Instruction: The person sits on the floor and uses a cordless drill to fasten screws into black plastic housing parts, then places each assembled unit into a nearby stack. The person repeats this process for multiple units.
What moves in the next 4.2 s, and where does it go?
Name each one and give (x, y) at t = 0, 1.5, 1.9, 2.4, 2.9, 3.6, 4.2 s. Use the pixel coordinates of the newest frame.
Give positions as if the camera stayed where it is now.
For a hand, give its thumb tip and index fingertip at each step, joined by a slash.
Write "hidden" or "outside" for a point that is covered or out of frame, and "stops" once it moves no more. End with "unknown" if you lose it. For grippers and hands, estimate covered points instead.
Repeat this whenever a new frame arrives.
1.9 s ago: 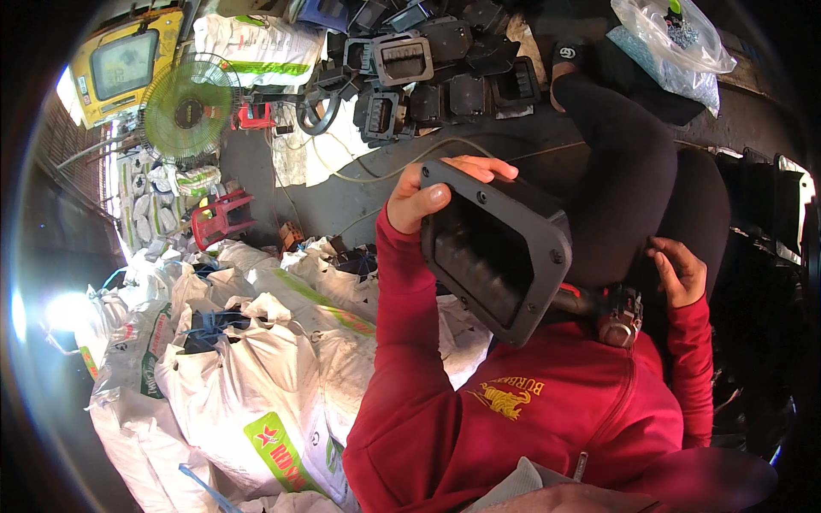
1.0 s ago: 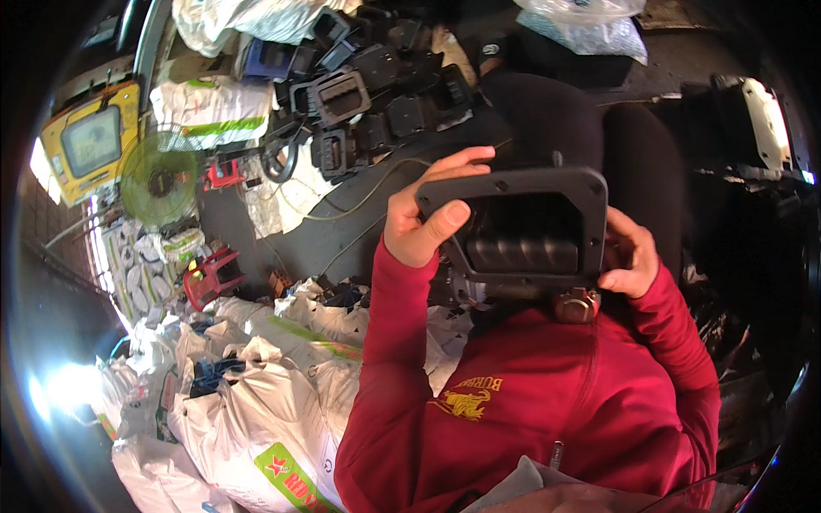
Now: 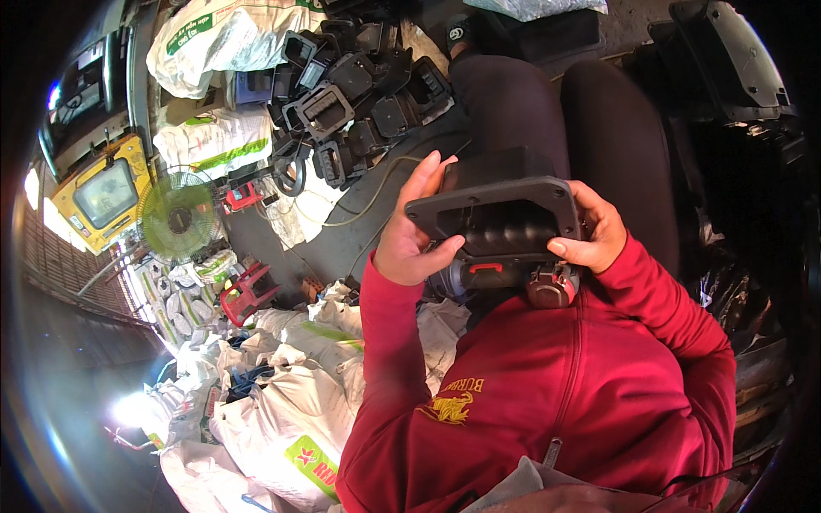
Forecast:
left hand: (462, 244)/(430, 154) (539, 183)/(499, 111) (571, 202)/(572, 133) (558, 197)/(570, 140) (557, 192)/(564, 142) (553, 189)/(561, 141) (551, 184)/(557, 138)

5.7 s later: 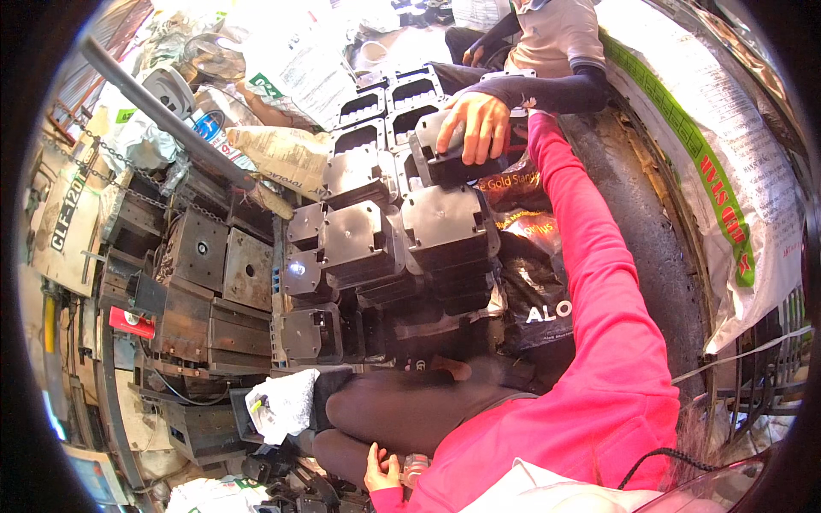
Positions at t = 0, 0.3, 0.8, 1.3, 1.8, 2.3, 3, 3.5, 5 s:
black plastic handle housing: (516, 97) (515, 92) (511, 95) (502, 89) (511, 94) (510, 94) (356, 239) outside hidden
left hand: (394, 458)/(372, 445) (393, 455)/(372, 442) (394, 456)/(374, 443) (395, 455)/(375, 442) (395, 455)/(375, 442) (394, 455)/(374, 441) (366, 462)/(315, 432) outside (342, 482)/(321, 467)
right hand: (520, 90)/(520, 102) (519, 86)/(519, 97) (519, 89)/(520, 100) (515, 90)/(520, 102) (524, 95)/(527, 109) (520, 96)/(530, 112) (413, 262)/(391, 234) (334, 454)/(330, 452) (361, 241)/(353, 179)

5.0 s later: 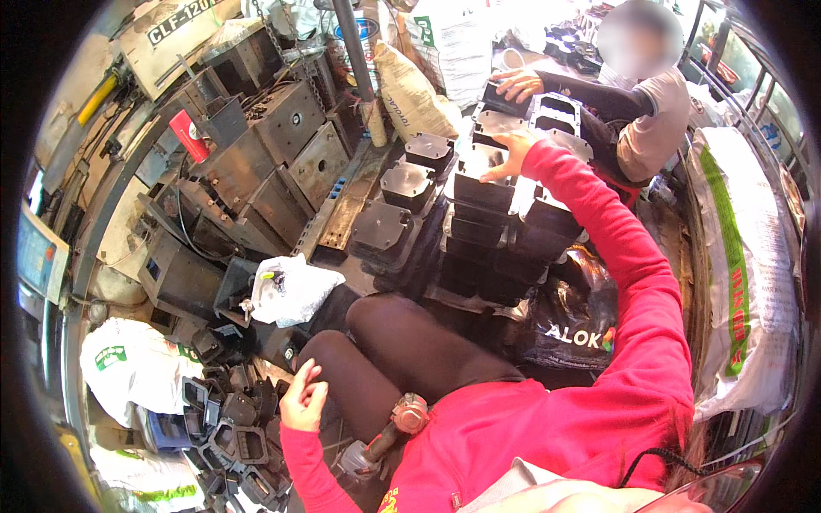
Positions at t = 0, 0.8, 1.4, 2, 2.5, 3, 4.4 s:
black plastic handle housing: (486, 174) (412, 287) (388, 369) (388, 369) (388, 369) (388, 369) (408, 374)
gray and red cordless drill: (387, 436) (405, 431) (347, 475) (376, 444) (360, 456) (361, 464) (374, 453)
small silver screw: hidden hidden (382, 389) (408, 363) (395, 370) (400, 381) (410, 370)
left hand: (323, 389)/(308, 364) (406, 439)/(395, 402) (368, 490)/(318, 447) (393, 456)/(357, 409) (378, 454)/(329, 413) (381, 467)/(343, 424) (378, 450)/(360, 415)
right hand: (486, 181)/(498, 138) (445, 301)/(403, 242) (404, 309)/(378, 335) (407, 351)/(378, 335) (404, 359)/(388, 361) (406, 372)/(388, 368) (420, 389)/(421, 330)

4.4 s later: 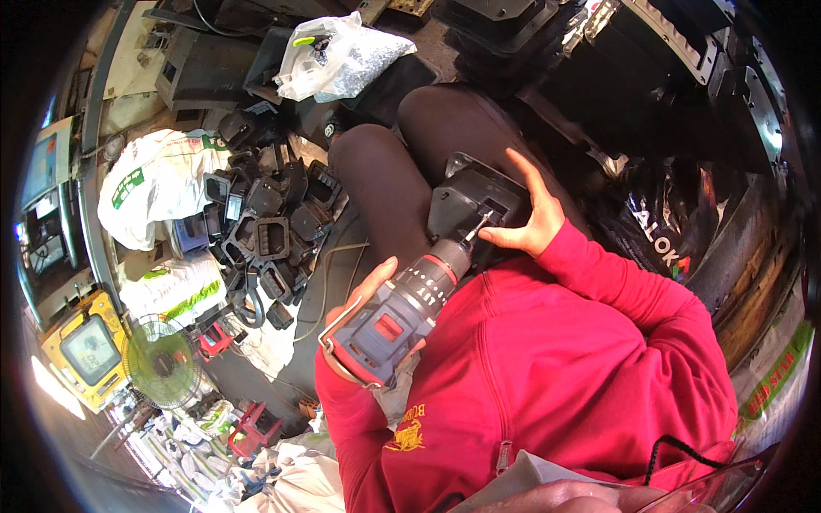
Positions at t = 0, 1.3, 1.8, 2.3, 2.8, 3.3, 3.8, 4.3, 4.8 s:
black plastic handle housing: (476, 205) (473, 211) (479, 208) (479, 201) (476, 224) stops
gray and red cordless drill: (400, 314) (434, 316) (343, 236) (303, 75) (281, 106) (315, 227) (364, 271) (384, 284) (362, 291)
small silver screw: hidden hidden hidden hidden hidden (400, 133) (460, 161) (447, 164) (456, 174)
left hand: (407, 324)/(395, 265) (444, 320)/(424, 264) (367, 265)/(348, 206) (322, 89)/(313, 86) (306, 110)/(291, 113) (337, 252)/(322, 221) (402, 296)/(360, 235) (396, 295)/(358, 244) (394, 307)/(350, 244)
right hand: (486, 234)/(514, 151) (491, 249)/(490, 179) (492, 236)/(495, 163) (513, 187)/(510, 145) (444, 43)/(421, 42) (409, 118)/(393, 125) (469, 138)/(430, 137) (458, 153)/(426, 160) (470, 162)/(437, 166)

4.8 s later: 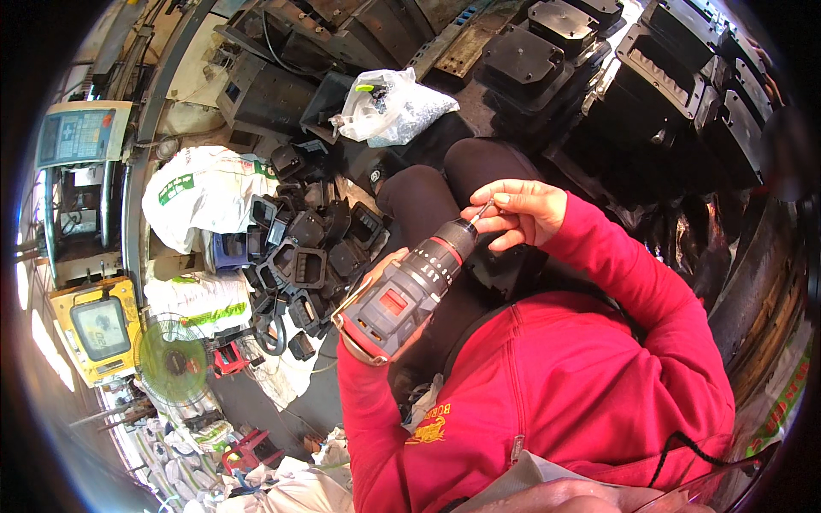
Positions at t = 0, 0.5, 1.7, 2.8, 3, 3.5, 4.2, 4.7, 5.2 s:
black plastic handle housing: (503, 260) (503, 260) (503, 230) (491, 231) stops
gray and red cordless drill: (404, 294) (415, 321) (399, 342) (449, 328) (453, 325) (471, 322) (447, 334) (459, 319) (471, 323)
small silver screw: (490, 203) (501, 227) (485, 255) (506, 264) (510, 262) (513, 261) (518, 259) (536, 232) (533, 233)
left hand: (429, 315)/(401, 249) (405, 312)/(406, 274) (417, 361)/(394, 303) (442, 338)/(448, 293) (456, 350)/(453, 284) (479, 350)/(463, 290) (446, 340)/(441, 295) (470, 325)/(457, 278) (477, 327)/(461, 273)
right hand: (501, 194)/(475, 198) (504, 218)/(485, 232) (530, 222)/(548, 236) (520, 217)/(521, 231) (520, 218)/(527, 239) (521, 212)/(519, 234) (569, 206)/(548, 190) (544, 215)/(521, 199) (540, 217)/(518, 210)

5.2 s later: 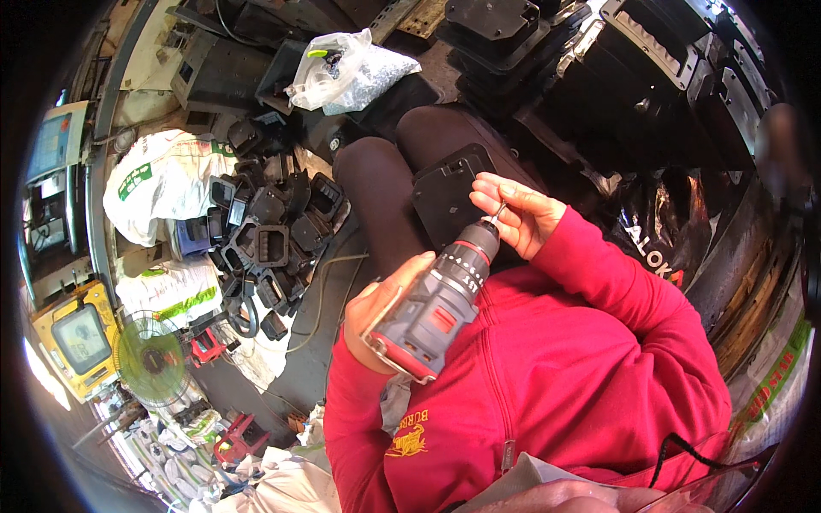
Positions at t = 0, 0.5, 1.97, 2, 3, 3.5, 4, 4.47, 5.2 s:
black plastic handle housing: (455, 195) (455, 195) (462, 213) (461, 213) (463, 207) (475, 203) (470, 214) stops
gray and red cordless drill: (434, 308) (406, 323) (457, 334) (457, 332) (333, 278) (310, 85) (267, 160) (323, 261) (330, 278)
small silver screw: hidden hidden hidden hidden hidden hidden hidden (410, 167) (425, 181)
left hand: (441, 311)/(419, 253) (419, 329)/(400, 272) (445, 352)/(439, 289) (447, 352)/(441, 290) (358, 307)/(337, 250) (332, 100)/(319, 90) (293, 178)/(281, 157) (351, 294)/(319, 249) (358, 311)/(325, 258)
right hand: (509, 187)/(484, 178) (529, 161)/(524, 142) (472, 218)/(479, 191) (471, 218)/(479, 192) (473, 220)/(479, 182) (492, 198)/(501, 142) (436, 99)/(422, 67) (424, 155)/(403, 148) (439, 174)/(425, 173)

